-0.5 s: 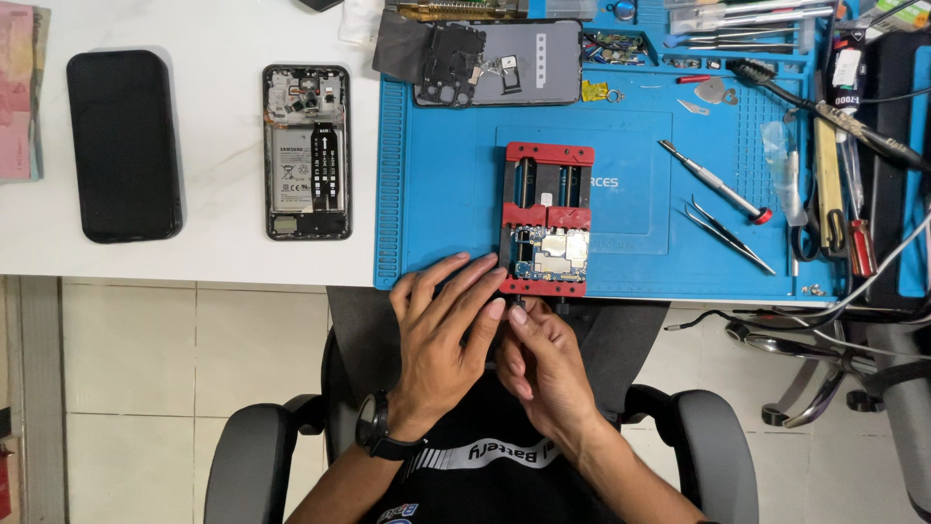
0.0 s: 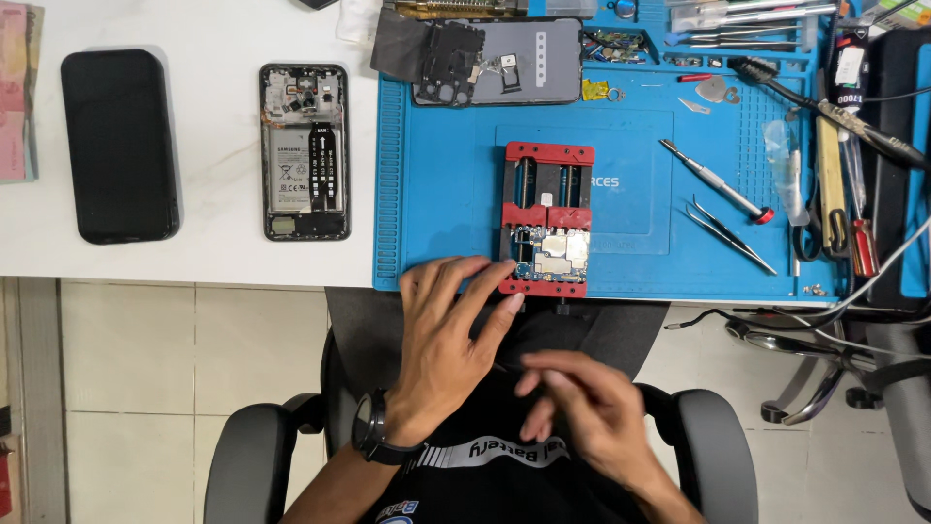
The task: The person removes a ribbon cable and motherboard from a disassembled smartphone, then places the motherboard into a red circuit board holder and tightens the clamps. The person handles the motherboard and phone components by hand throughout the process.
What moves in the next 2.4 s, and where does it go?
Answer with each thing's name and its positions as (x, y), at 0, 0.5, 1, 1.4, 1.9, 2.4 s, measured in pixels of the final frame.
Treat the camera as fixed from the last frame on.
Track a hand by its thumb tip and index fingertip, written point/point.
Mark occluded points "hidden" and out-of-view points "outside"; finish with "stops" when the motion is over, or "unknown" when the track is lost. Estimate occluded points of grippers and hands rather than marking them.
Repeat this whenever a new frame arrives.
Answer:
left hand: (517, 300)/(512, 265) (527, 305)/(516, 265) (537, 300)/(498, 234) (547, 296)/(497, 237) (549, 296)/(496, 228) (502, 329)/(484, 281)
right hand: (548, 376)/(522, 363) (605, 286)/(614, 224) (582, 303)/(601, 257) (589, 302)/(604, 271) (586, 305)/(609, 266) (635, 301)/(638, 271)

